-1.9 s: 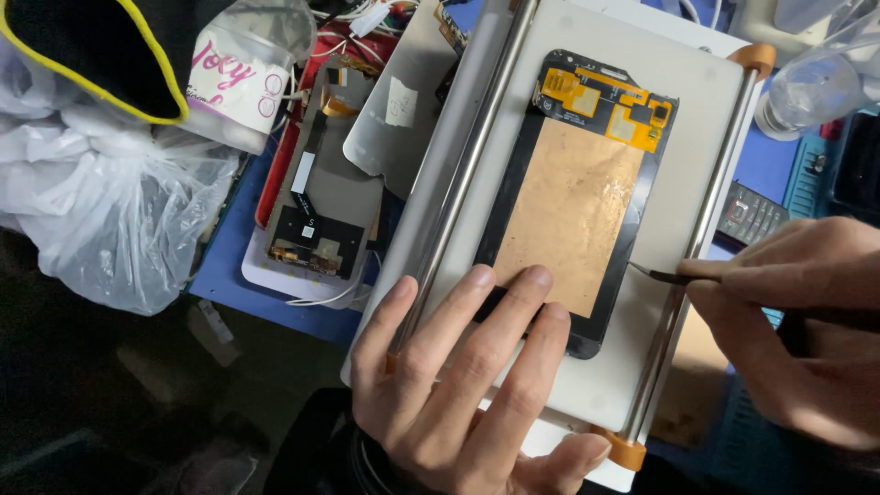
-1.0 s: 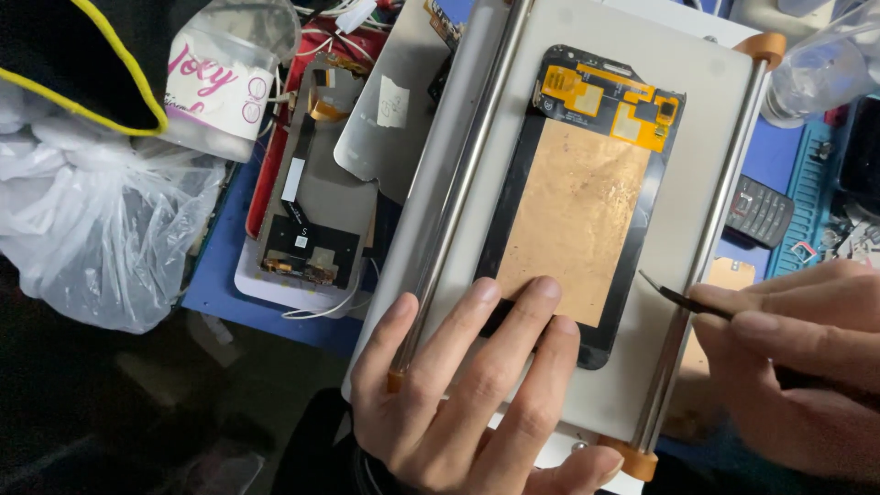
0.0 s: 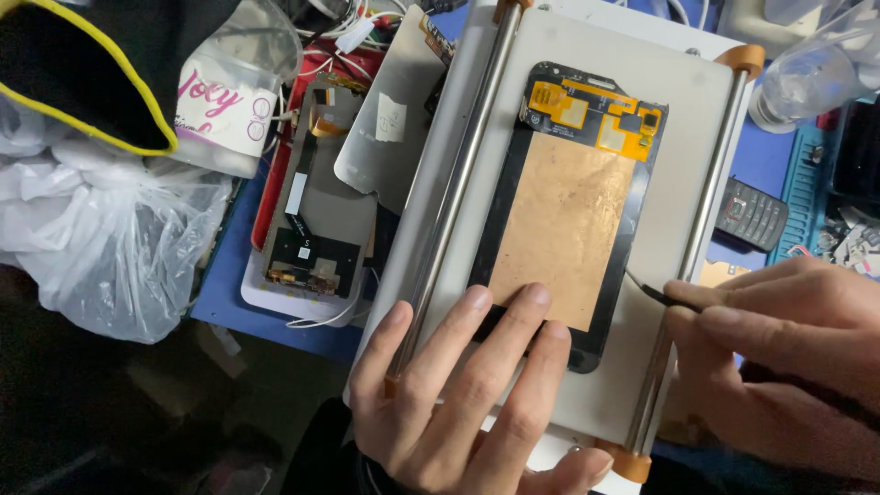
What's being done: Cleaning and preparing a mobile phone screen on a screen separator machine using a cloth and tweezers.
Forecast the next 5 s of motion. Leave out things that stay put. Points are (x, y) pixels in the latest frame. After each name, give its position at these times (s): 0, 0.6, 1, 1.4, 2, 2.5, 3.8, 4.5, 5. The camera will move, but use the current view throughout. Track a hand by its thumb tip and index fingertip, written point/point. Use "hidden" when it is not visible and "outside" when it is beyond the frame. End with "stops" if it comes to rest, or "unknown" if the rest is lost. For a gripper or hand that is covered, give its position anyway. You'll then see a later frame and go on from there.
black curved tweezers: (729, 337) (728, 334) (734, 321) (733, 313) (731, 322) (733, 313) (751, 292) (739, 274) (734, 286)
right hand: (685, 344)/(693, 339) (681, 350)/(681, 359) (681, 344)/(703, 368) (677, 313)/(704, 345) (685, 344)/(695, 371) (678, 337)/(708, 374) (725, 291)/(738, 336) (715, 263)/(724, 259) (707, 276)/(718, 281)

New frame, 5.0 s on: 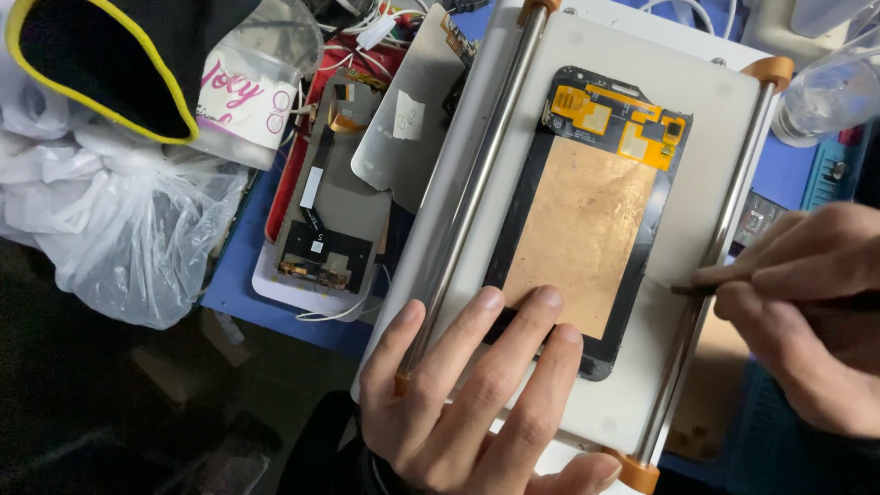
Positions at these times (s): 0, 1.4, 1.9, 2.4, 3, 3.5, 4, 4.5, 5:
black curved tweezers: (759, 294) (766, 266) (766, 266) (766, 262) (772, 242) (777, 231) (776, 238) (781, 226) (772, 251)
right hand: (730, 283)/(742, 288) (738, 265)/(742, 265) (735, 269)/(727, 277) (735, 263)/(721, 273) (743, 243)/(732, 252) (752, 225)/(741, 250) (744, 234)/(732, 237) (746, 225)/(753, 224) (735, 238)/(732, 255)

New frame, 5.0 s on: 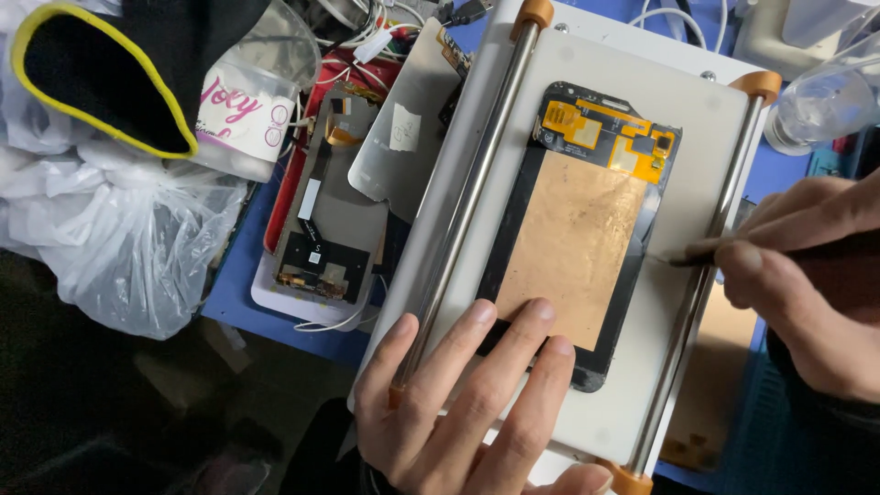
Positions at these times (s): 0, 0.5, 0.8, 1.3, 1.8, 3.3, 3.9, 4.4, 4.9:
black curved tweezers: (763, 253) (765, 251) (766, 240) (763, 245) (767, 243) (762, 272) (787, 454) outside (797, 269)
left hand: (616, 461)/(569, 347) (615, 464)/(569, 346) (617, 461)/(570, 345) (616, 463)/(570, 346) (617, 467)/(571, 348) (618, 465)/(572, 345) (638, 467)/(611, 413) (420, 486)/(419, 492) (209, 422)/(167, 436)
right hand: (727, 241)/(724, 257) (728, 245)/(735, 256) (727, 238)/(726, 251) (726, 242)/(714, 253) (734, 240)/(740, 251) (723, 269)/(717, 288) (694, 480)/(715, 461) (809, 318)/(793, 334) (742, 284)/(734, 286)

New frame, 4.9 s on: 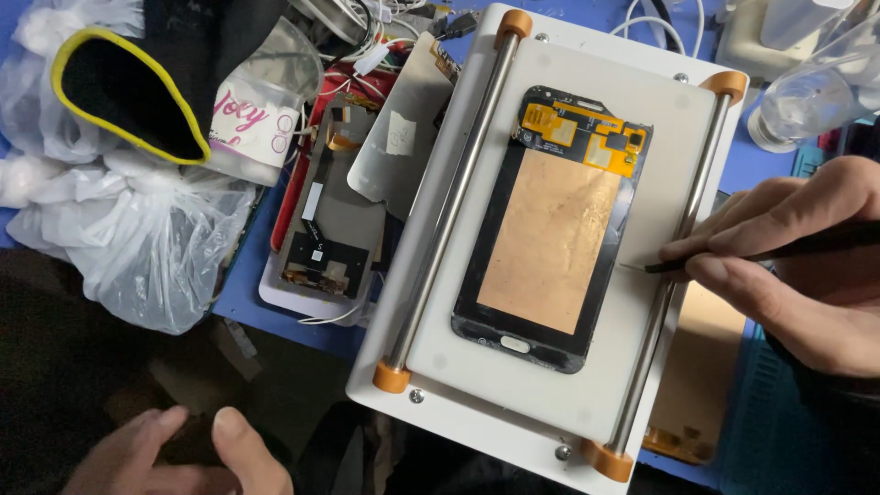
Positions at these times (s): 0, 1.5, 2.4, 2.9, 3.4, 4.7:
black curved tweezers: (753, 254) (736, 262) (742, 245) (740, 252) (739, 256) (748, 244)
left hand: (223, 411)/(186, 422) (628, 394)/(578, 300) (628, 392)/(576, 301) (622, 391)/(575, 298) (624, 396)/(574, 300) (630, 397)/(579, 300)
right hand: (707, 271)/(700, 273) (687, 272)/(682, 278) (704, 255)/(695, 252) (689, 259)/(688, 261) (697, 255)/(689, 262) (706, 247)/(692, 242)

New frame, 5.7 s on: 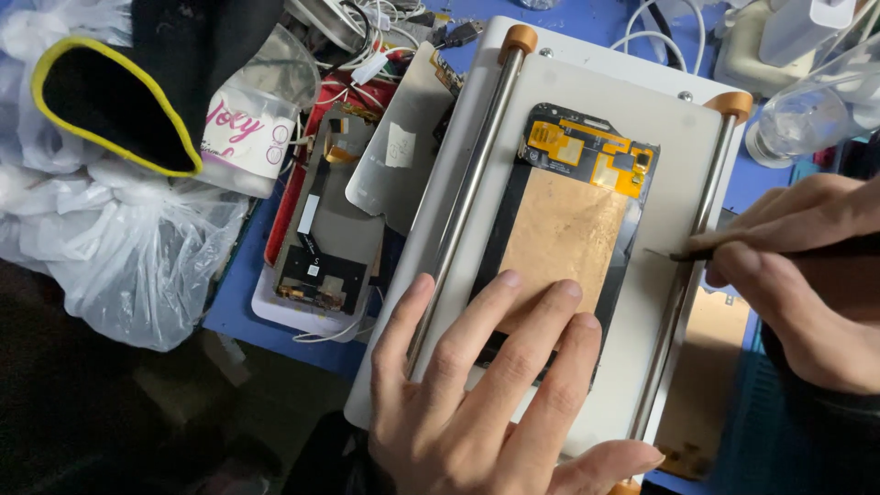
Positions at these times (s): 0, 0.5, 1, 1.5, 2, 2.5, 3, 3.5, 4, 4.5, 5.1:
black curved tweezers: (770, 252) (759, 237) (756, 267) (762, 254) (763, 246) (761, 261) (759, 248) (766, 231) (762, 253) (766, 241) (772, 251)
right hand: (722, 246)/(717, 252) (709, 239)/(706, 238) (715, 263)/(703, 266) (713, 254)/(703, 257) (710, 244)/(704, 240) (711, 261)/(700, 259) (712, 248)/(703, 247) (712, 233)/(711, 234) (713, 251)/(704, 252) (715, 239)/(709, 243) (719, 251)/(713, 246)

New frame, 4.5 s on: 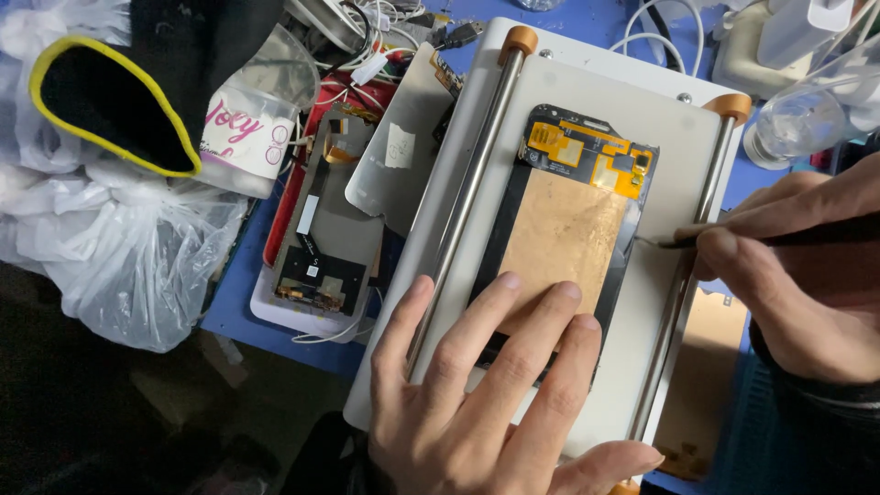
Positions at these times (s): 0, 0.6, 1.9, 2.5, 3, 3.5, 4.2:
black curved tweezers: (763, 239) (769, 249) (846, 296) (825, 259) (788, 244) (781, 232) (774, 243)
left hand: (654, 437)/(595, 325) (663, 432)/(598, 324) (603, 354)/(613, 316) (703, 445)/(616, 325) (676, 432)/(607, 318) (669, 429)/(602, 319) (669, 432)/(604, 321)
right hand: (712, 237)/(707, 241) (717, 249)/(711, 244) (722, 290)/(759, 280) (726, 269)/(728, 253) (714, 249)/(748, 240) (716, 236)/(761, 215) (712, 248)/(754, 231)

